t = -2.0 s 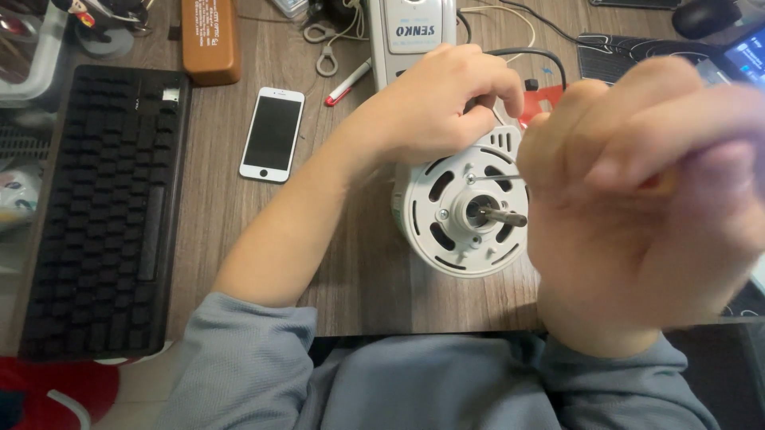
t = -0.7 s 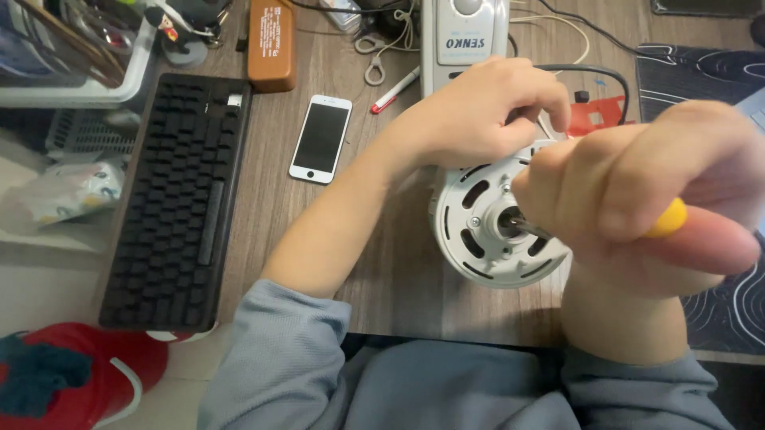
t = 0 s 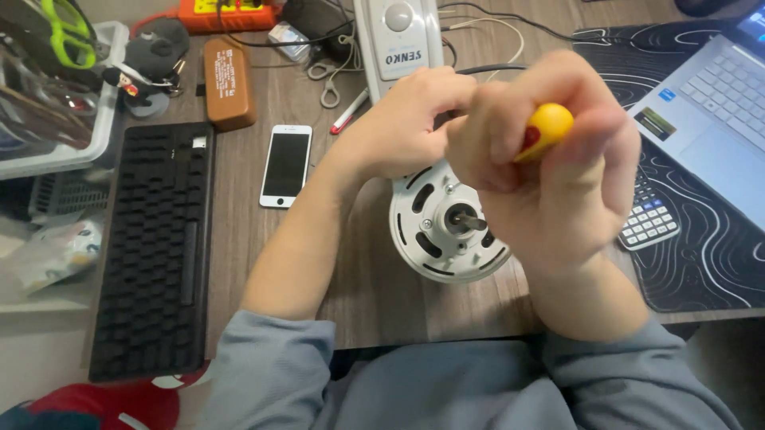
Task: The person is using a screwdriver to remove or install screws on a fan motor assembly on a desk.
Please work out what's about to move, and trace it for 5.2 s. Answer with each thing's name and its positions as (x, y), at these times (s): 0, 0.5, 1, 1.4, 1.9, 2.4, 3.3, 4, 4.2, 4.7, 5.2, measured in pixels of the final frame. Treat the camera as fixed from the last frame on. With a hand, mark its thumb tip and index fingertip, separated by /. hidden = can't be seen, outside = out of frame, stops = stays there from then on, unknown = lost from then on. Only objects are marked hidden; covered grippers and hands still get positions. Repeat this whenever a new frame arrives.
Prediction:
yellow and red screwdriver: (538, 135) (555, 127) (576, 135) (610, 141) (514, 175) (553, 156) (522, 168) (521, 157) (513, 162) (556, 131) (554, 135)
left hand: (462, 129)/(484, 129) (470, 136)/(473, 134) (474, 141)/(470, 134) (467, 135)/(471, 135) (467, 138)/(490, 139) (484, 149)/(488, 141) (477, 137)/(465, 137) (467, 140)/(450, 122) (468, 141)/(457, 120) (463, 150)/(476, 120) (462, 174)/(466, 180)
right hand: (597, 128)/(503, 150) (660, 130)/(515, 153) (656, 110)/(517, 174) (674, 101)/(562, 169) (600, 161)/(439, 215) (638, 167)/(480, 180) (602, 147)/(460, 194) (598, 150)/(457, 182) (588, 127)/(445, 183) (638, 100)/(477, 145) (637, 94)/(505, 119)

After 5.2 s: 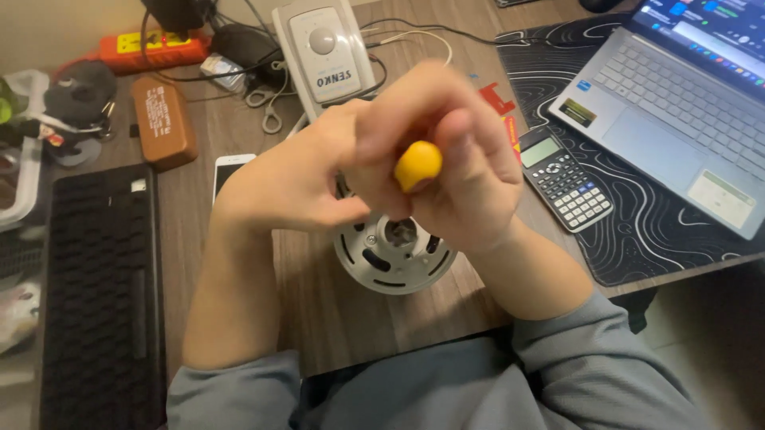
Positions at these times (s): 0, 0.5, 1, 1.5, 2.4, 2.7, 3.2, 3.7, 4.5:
yellow and red screwdriver: (416, 167) (396, 171) (424, 178) (415, 165) (400, 165) (429, 185) (408, 170) (575, 142) (494, 187)
left hand: (385, 195)/(390, 200) (391, 204)/(406, 182) (386, 208)/(398, 199) (389, 206)/(402, 196) (392, 207)/(396, 201) (389, 206)/(412, 187) (393, 204)/(403, 191) (389, 204)/(386, 209) (396, 196)/(387, 192)
right hand: (464, 129)/(380, 154) (444, 158)/(358, 156) (517, 144)/(398, 150) (472, 133)/(398, 135) (443, 154)/(377, 149) (484, 127)/(405, 149) (454, 152)/(375, 166) (713, 104)/(692, 140) (426, 220)/(426, 156)

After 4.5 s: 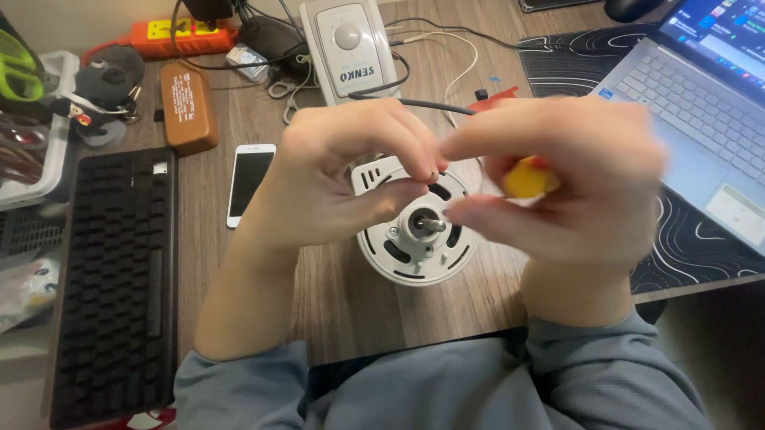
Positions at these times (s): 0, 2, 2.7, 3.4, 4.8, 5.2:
yellow and red screwdriver: (528, 178) (504, 237) (481, 203) (479, 217) (423, 234) (424, 234)
left hand: (429, 182)/(421, 178) (455, 132)/(446, 145) (454, 135)/(442, 147) (455, 136)/(441, 144) (451, 134)/(441, 147) (446, 139)/(434, 148)
right hand: (459, 207)/(461, 145) (682, 246)/(613, 233) (501, 211)/(458, 217) (481, 226)/(452, 241) (440, 234)/(406, 255) (445, 250)/(414, 223)

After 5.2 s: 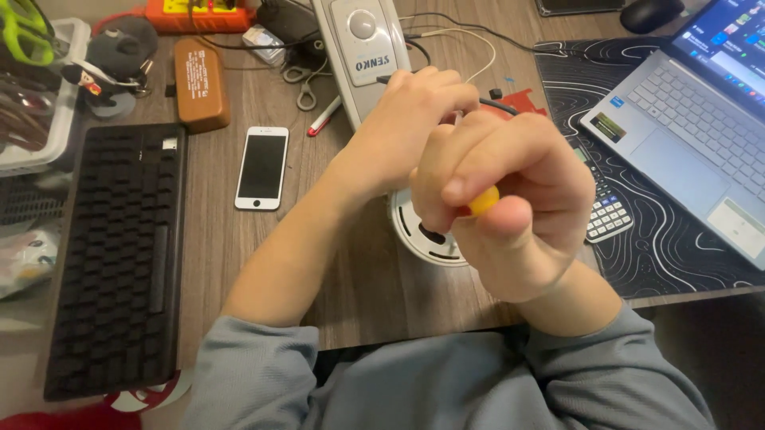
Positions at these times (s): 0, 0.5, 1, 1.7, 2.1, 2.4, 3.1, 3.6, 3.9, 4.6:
yellow and red screwdriver: (480, 202) (470, 214) (453, 222) (452, 245) (455, 249) (465, 249) (467, 246) (471, 236) (474, 232) (500, 231)
left hand: (470, 130)/(457, 138) (473, 141)/(465, 140) (474, 129)/(464, 137) (471, 123)/(464, 134) (476, 123)/(466, 138) (475, 121)/(469, 135) (474, 122)/(464, 137) (470, 133)/(463, 139) (474, 123)/(465, 136) (431, 229)/(416, 217)
right hand: (511, 213)/(464, 194) (492, 227)/(450, 200) (475, 247)/(444, 205) (494, 236)/(408, 255) (473, 272)/(418, 244) (512, 241)/(411, 231) (464, 278)/(447, 235) (471, 262)/(450, 220) (526, 228)/(422, 236) (549, 277)/(476, 209)

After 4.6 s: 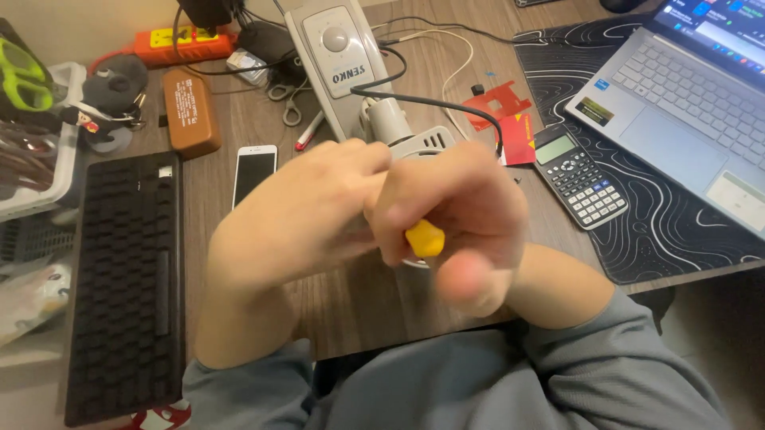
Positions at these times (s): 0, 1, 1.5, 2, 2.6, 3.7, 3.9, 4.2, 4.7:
yellow and red screwdriver: (424, 239) (423, 243) (421, 246) (428, 262) (410, 212) hidden hidden (437, 204) (418, 219)
left hand: (405, 234)/(389, 224) (408, 223)/(409, 228) (412, 217)/(400, 227) (415, 213)/(403, 224) (399, 200)/(404, 217) (399, 200)/(396, 222) (399, 211)/(385, 232) (401, 208)/(391, 225) (396, 211)/(385, 230)
right hand: (466, 281)/(407, 219) (413, 310)/(417, 225) (433, 292)/(429, 229) (425, 301)/(401, 252) (440, 220)/(394, 235) (431, 201)/(391, 207) (440, 182)/(409, 194) (440, 185)/(447, 179) (411, 229)/(411, 195)

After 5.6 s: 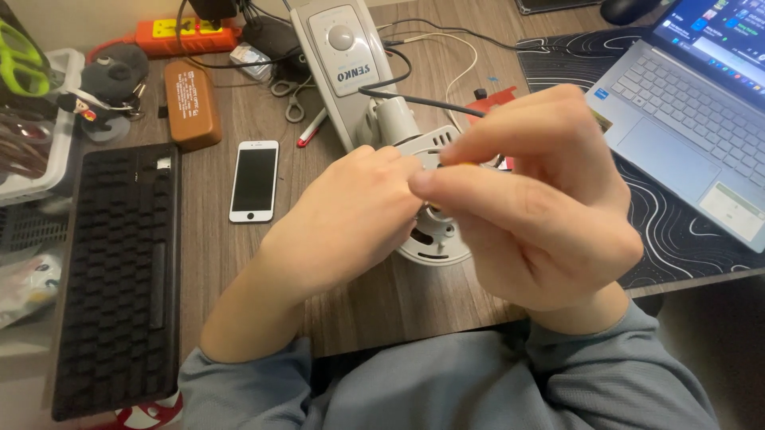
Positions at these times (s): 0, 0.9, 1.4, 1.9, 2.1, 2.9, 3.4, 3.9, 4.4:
yellow and red screwdriver: hidden (457, 197) (527, 208) hidden hidden hidden hidden (506, 200) (506, 200)
left hand: (400, 199)/(400, 220) (407, 198)/(404, 218) (404, 219)/(399, 221) (373, 223)/(360, 217) (359, 228)/(353, 229) (399, 189)/(389, 153) (392, 181)/(381, 153) (363, 197)/(357, 171) (363, 197)/(359, 170)
right hand: (462, 172)/(424, 180) (488, 185)/(432, 155) (584, 201)/(557, 172) (415, 251)/(400, 205) (374, 247)/(342, 229) (539, 170)/(545, 165) (511, 189)/(521, 189) (481, 234)/(461, 154) (469, 255)/(461, 155)

